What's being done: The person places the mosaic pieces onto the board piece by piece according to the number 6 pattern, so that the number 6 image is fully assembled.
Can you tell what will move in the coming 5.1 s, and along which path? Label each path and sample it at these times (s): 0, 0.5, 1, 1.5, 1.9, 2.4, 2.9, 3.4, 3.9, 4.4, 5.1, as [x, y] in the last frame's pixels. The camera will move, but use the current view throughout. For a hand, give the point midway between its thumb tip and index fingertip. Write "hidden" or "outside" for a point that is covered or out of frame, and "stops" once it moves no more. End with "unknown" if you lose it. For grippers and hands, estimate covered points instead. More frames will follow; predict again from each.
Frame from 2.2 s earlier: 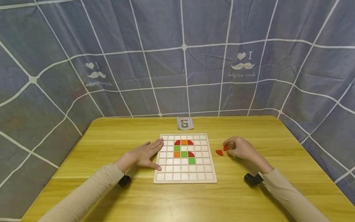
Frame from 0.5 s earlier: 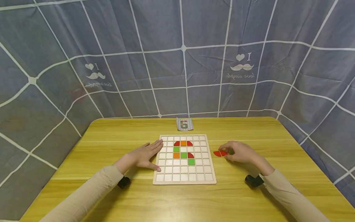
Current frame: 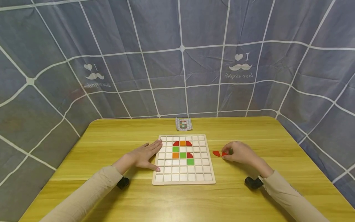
red quarter-circle tile: [224, 154] [225, 158] [225, 158] [223, 159] [215, 162] [205, 162] [196, 163] [192, 166] stops
right hand: [221, 156] [223, 159] [223, 161] [220, 162] [212, 164] [202, 165] [192, 166] [188, 169] [187, 169] [187, 169] [204, 160]

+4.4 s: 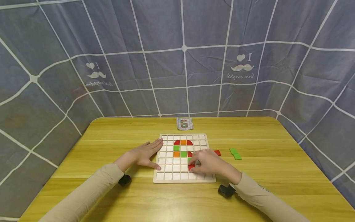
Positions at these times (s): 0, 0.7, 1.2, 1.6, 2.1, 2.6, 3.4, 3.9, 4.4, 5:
green square tile: [237, 157] [237, 157] [237, 157] [237, 157] [237, 157] [238, 158] [237, 159] [237, 159] [230, 158] [219, 160]
right hand: [188, 169] [204, 160] [224, 155] [234, 157] [236, 158] [235, 159] [236, 161] [236, 161] [230, 160] [219, 163]

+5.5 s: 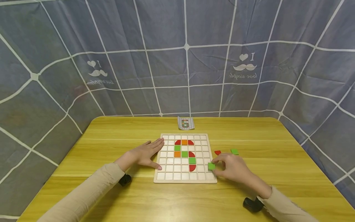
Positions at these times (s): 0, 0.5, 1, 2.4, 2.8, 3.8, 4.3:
green square tile: [211, 166] [200, 165] [193, 164] [185, 168] stops
right hand: [210, 168] [199, 167] [192, 166] [184, 170] [186, 168] [210, 157] [217, 155]

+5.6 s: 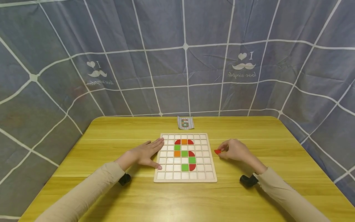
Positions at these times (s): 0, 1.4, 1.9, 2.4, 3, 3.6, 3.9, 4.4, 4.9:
red quarter-circle tile: [218, 151] [196, 154] [187, 158] [181, 164] [177, 166] stops
right hand: [217, 154] [195, 156] [186, 162] [181, 167] [176, 169] [176, 169] [176, 169] [176, 168] [192, 161]

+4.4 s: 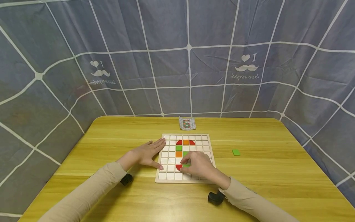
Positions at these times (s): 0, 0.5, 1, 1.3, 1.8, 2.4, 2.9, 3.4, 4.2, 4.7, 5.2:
green square tile: [236, 152] [236, 152] [236, 152] [236, 152] [236, 152] [236, 152] [236, 152] [231, 153] [210, 157] [195, 157] [184, 159]
right hand: [179, 168] [194, 162] [216, 157] [228, 153] [235, 152] [235, 153] [235, 153] [231, 154] [207, 160] [194, 159] [182, 161]

